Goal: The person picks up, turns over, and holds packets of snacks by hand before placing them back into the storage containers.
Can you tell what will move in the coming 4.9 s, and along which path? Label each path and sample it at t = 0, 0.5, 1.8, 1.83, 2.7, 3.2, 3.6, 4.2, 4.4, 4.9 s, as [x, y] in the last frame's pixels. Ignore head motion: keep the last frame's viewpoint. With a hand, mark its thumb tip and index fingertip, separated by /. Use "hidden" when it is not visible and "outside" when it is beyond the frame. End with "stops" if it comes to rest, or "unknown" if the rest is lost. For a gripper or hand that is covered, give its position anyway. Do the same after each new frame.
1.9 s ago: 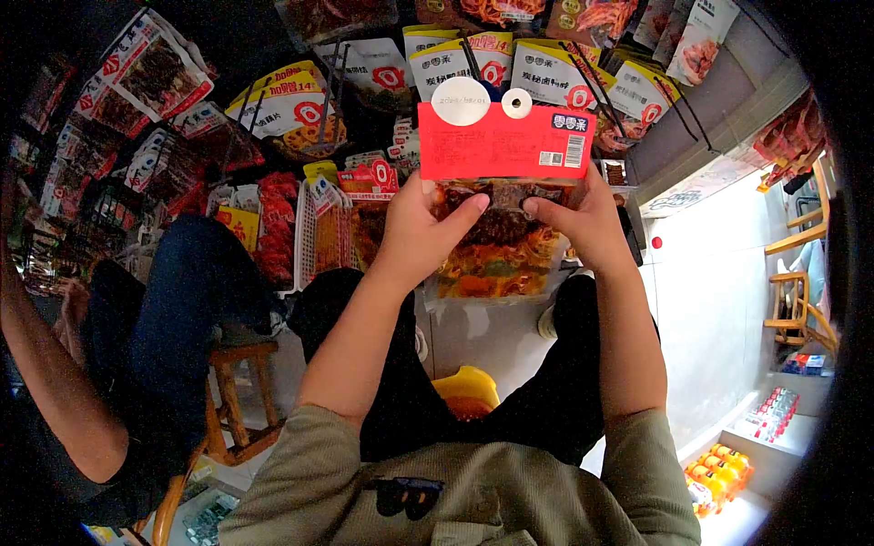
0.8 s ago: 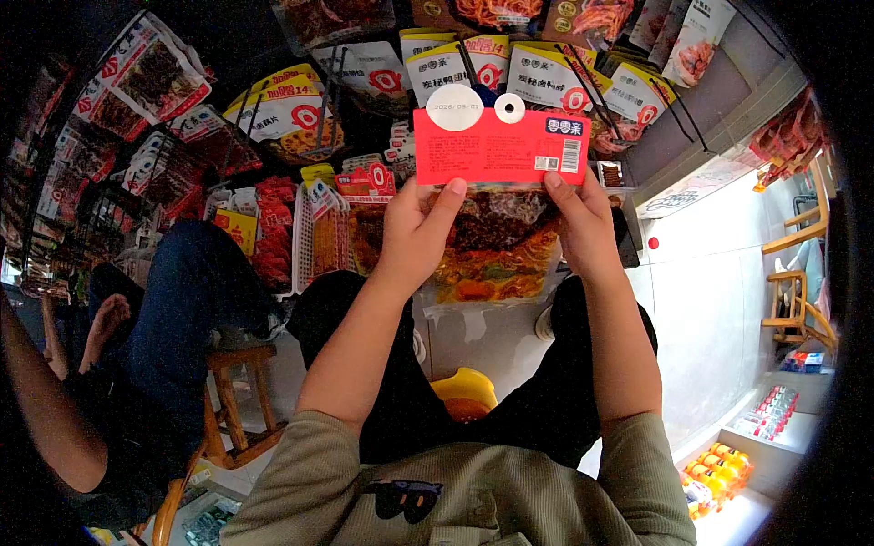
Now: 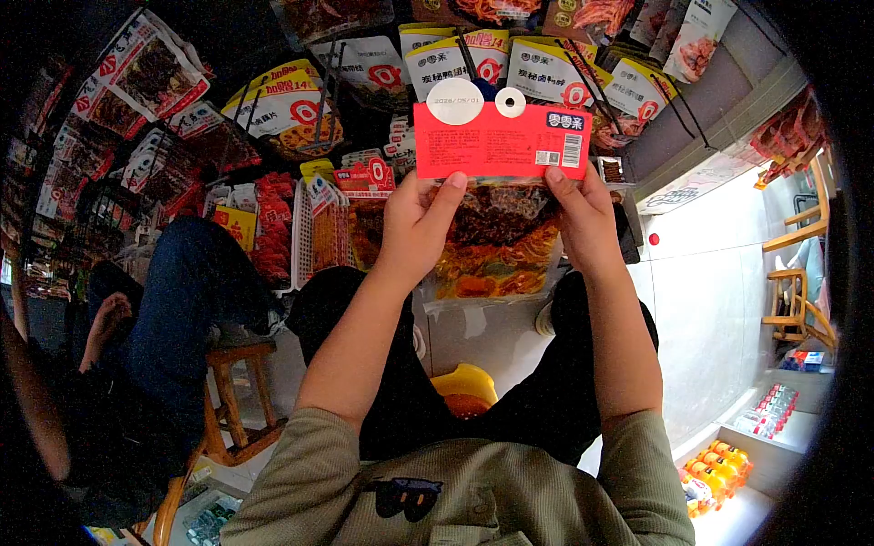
spicy beef packet with red header: [498, 198] [498, 196] [381, 254] [371, 256] [247, 64] [258, 58] [288, 22] outside stops
left hand: [459, 178]/[462, 166] [459, 174]/[459, 163] [298, 227]/[321, 186] [282, 220]/[308, 181] [139, 21]/[174, 6] [154, 9]/outside outside [275, 16]/[249, 4] [267, 34]/[248, 15] [345, 198]/[356, 196]
right hand: [554, 169]/[545, 149] [554, 167]/[545, 149] [392, 319]/[367, 250] [391, 307]/[370, 237] outside outside outside outside outside [426, 225]/[429, 227]

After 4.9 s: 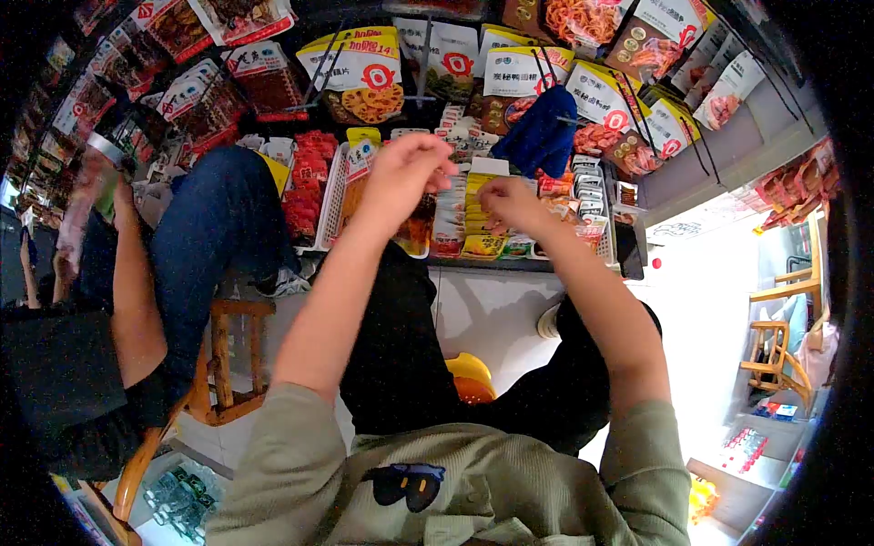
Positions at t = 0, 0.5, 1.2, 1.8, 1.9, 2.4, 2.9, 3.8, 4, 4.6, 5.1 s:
spicy beef packet with red header: [414, 221] [416, 192] [501, 208] [610, 102] [601, 87] [553, 70] [563, 78] [564, 87] [569, 87] [578, 96] [571, 97]
left hand: [442, 150]/[447, 152] [403, 129]/[409, 129] [426, 143]/[425, 139] [488, 60]/[498, 79] [485, 57]/[498, 76] [473, 70]/[485, 84] [502, 107]/[501, 103] [502, 110]/[505, 102] [506, 111]/[507, 104] [503, 102]/[504, 104] [498, 104]/[498, 103]
right hand: [481, 201]/[481, 204] [431, 170]/[441, 170] [542, 180]/[531, 171] [626, 116]/[606, 101] [608, 123]/[590, 119] [578, 113]/[562, 117] [585, 114]/[566, 119] [570, 126]/[559, 122] [572, 125]/[561, 123] [581, 121]/[570, 118] [579, 128]/[566, 122]

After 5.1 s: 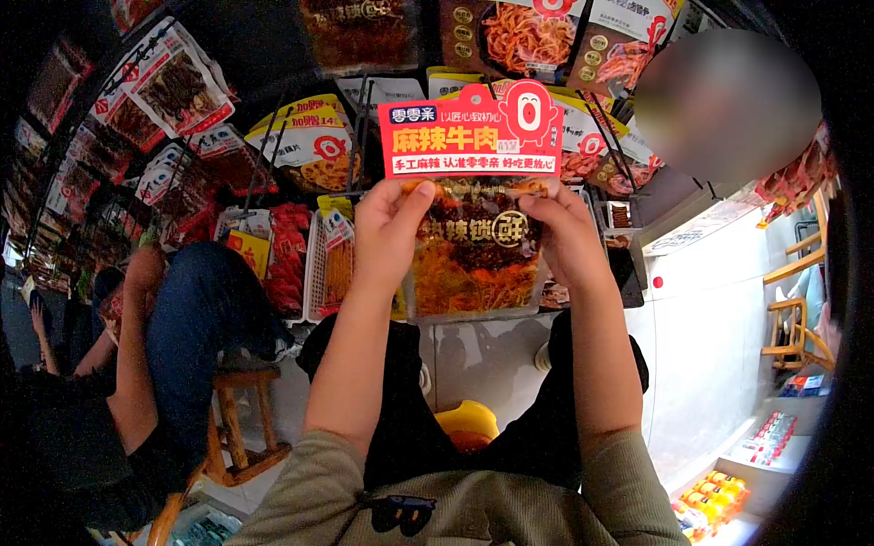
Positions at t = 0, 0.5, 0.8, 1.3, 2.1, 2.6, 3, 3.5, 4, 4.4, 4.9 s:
spicy beef packet with red header: [475, 207] [478, 207] [480, 207] [470, 200] [465, 187] [481, 204] [455, 178] [463, 160] [496, 129] [476, 130] [398, 141]
left hand: [427, 187]/[431, 182] [430, 185]/[435, 179] [433, 184]/[436, 178] [417, 177]/[424, 174] [431, 192]/[439, 192] [447, 202]/[450, 209] [416, 174]/[423, 184] [432, 188]/[418, 161] [416, 191]/[393, 150] [474, 212]/[444, 149] [435, 205]/[410, 155]
right hand: [528, 196]/[514, 188] [533, 199]/[518, 186] [534, 197]/[520, 183] [521, 206]/[508, 188] [536, 168]/[516, 180] [542, 180]/[525, 190] [530, 199]/[514, 193] [524, 197]/[507, 172] [548, 182]/[537, 148] [514, 197]/[519, 152] [436, 259]/[432, 180]

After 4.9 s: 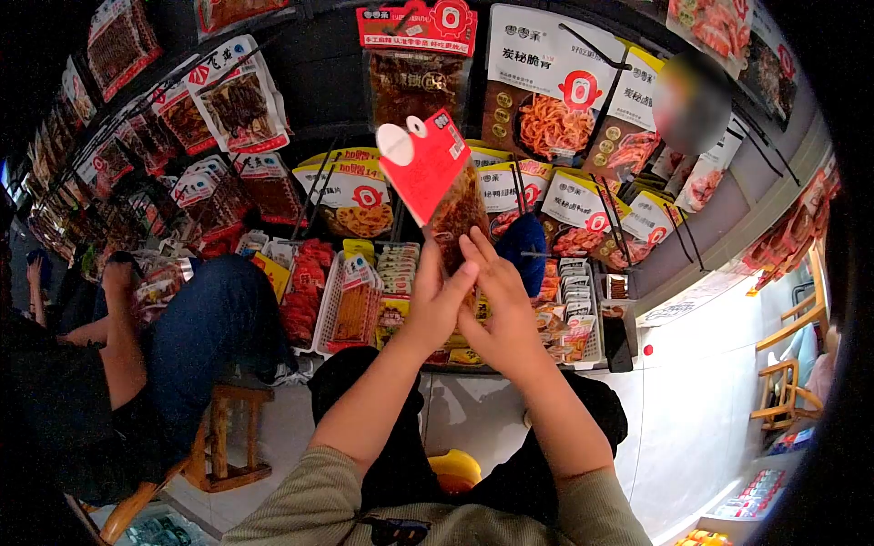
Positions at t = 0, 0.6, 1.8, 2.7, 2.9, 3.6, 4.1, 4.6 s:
spicy beef packet with red header: [448, 207] [414, 214] [523, 269] [512, 269] stops
left hand: [470, 262]/[453, 219] [383, 225]/[392, 228] [484, 270]/[495, 262] [473, 263]/[484, 261] stops
right hand: [463, 306]/[471, 242] [487, 289]/[487, 243] [585, 252]/[581, 228] [577, 246]/[572, 225] stops

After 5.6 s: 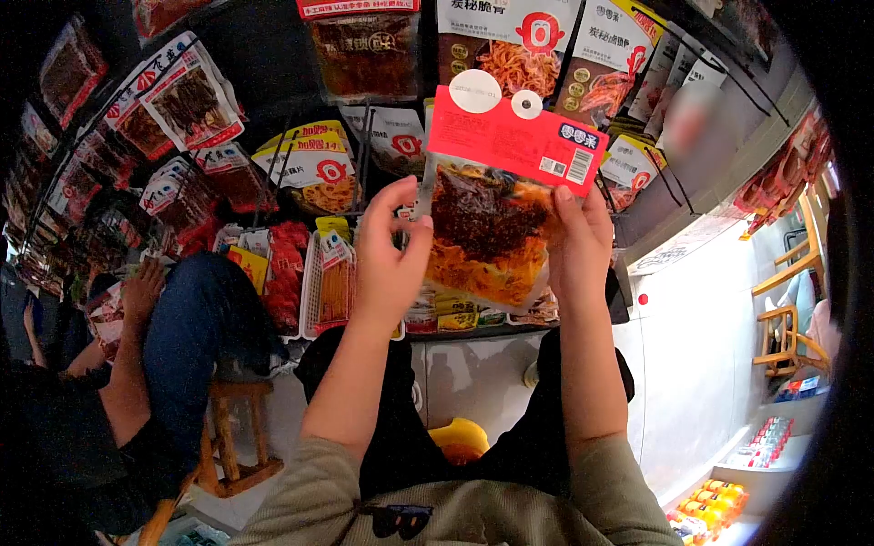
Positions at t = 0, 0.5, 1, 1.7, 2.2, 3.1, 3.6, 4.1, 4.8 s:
spicy beef packet with red header: [498, 202] [471, 209] [430, 212] [395, 217] [355, 169] [331, 111] [357, 53] [355, 41] [355, 41]
left hand: [425, 213]/[418, 192] [483, 251]/[463, 191] [437, 230]/[420, 191] [342, 200]/[352, 186] [269, 135]/[296, 119] [252, 58]/[277, 60] [316, 66]/[295, 50] [321, 105]/[307, 86] [334, 314]/[333, 310]
right hand: [564, 190]/[560, 165] [503, 215]/[500, 196] [434, 261]/[435, 211] [484, 220]/[487, 183] [431, 99]/[422, 98] [393, 24]/[387, 31] outside/[399, 4] [409, 36]/[434, 34] [397, 313]/[397, 319]

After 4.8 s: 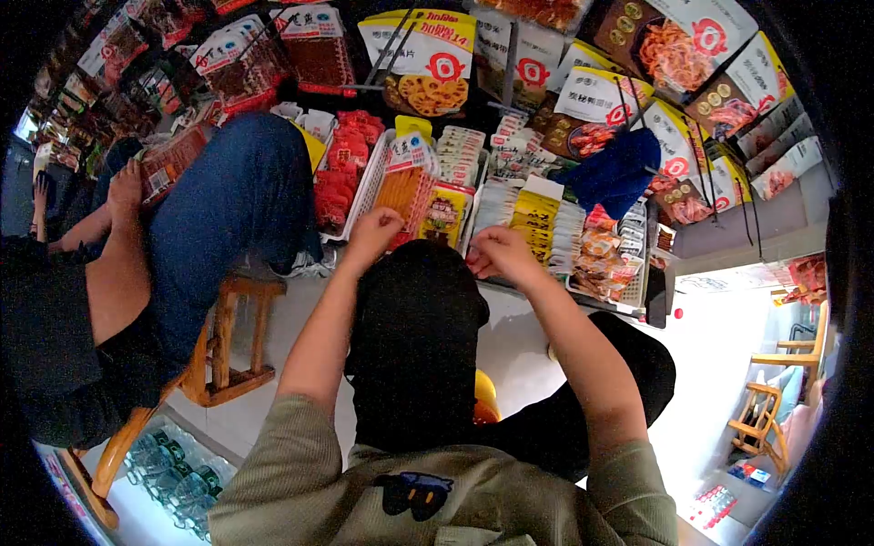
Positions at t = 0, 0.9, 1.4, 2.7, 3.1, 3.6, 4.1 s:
white packet of orange tofu strips: [400, 184] [395, 169] [457, 183] [645, 146] [635, 127] stops
left hand: [400, 222]/[397, 218] [412, 207]/[401, 206] [420, 205]/[420, 209] [587, 147]/[587, 138] [585, 141]/[587, 134] [569, 138]/[576, 133] [567, 132]/[571, 136]
right hand: [479, 240]/[475, 247] [404, 187]/[410, 195] [472, 193]/[474, 196] [666, 186]/[652, 163] [648, 181]/[637, 167] stops

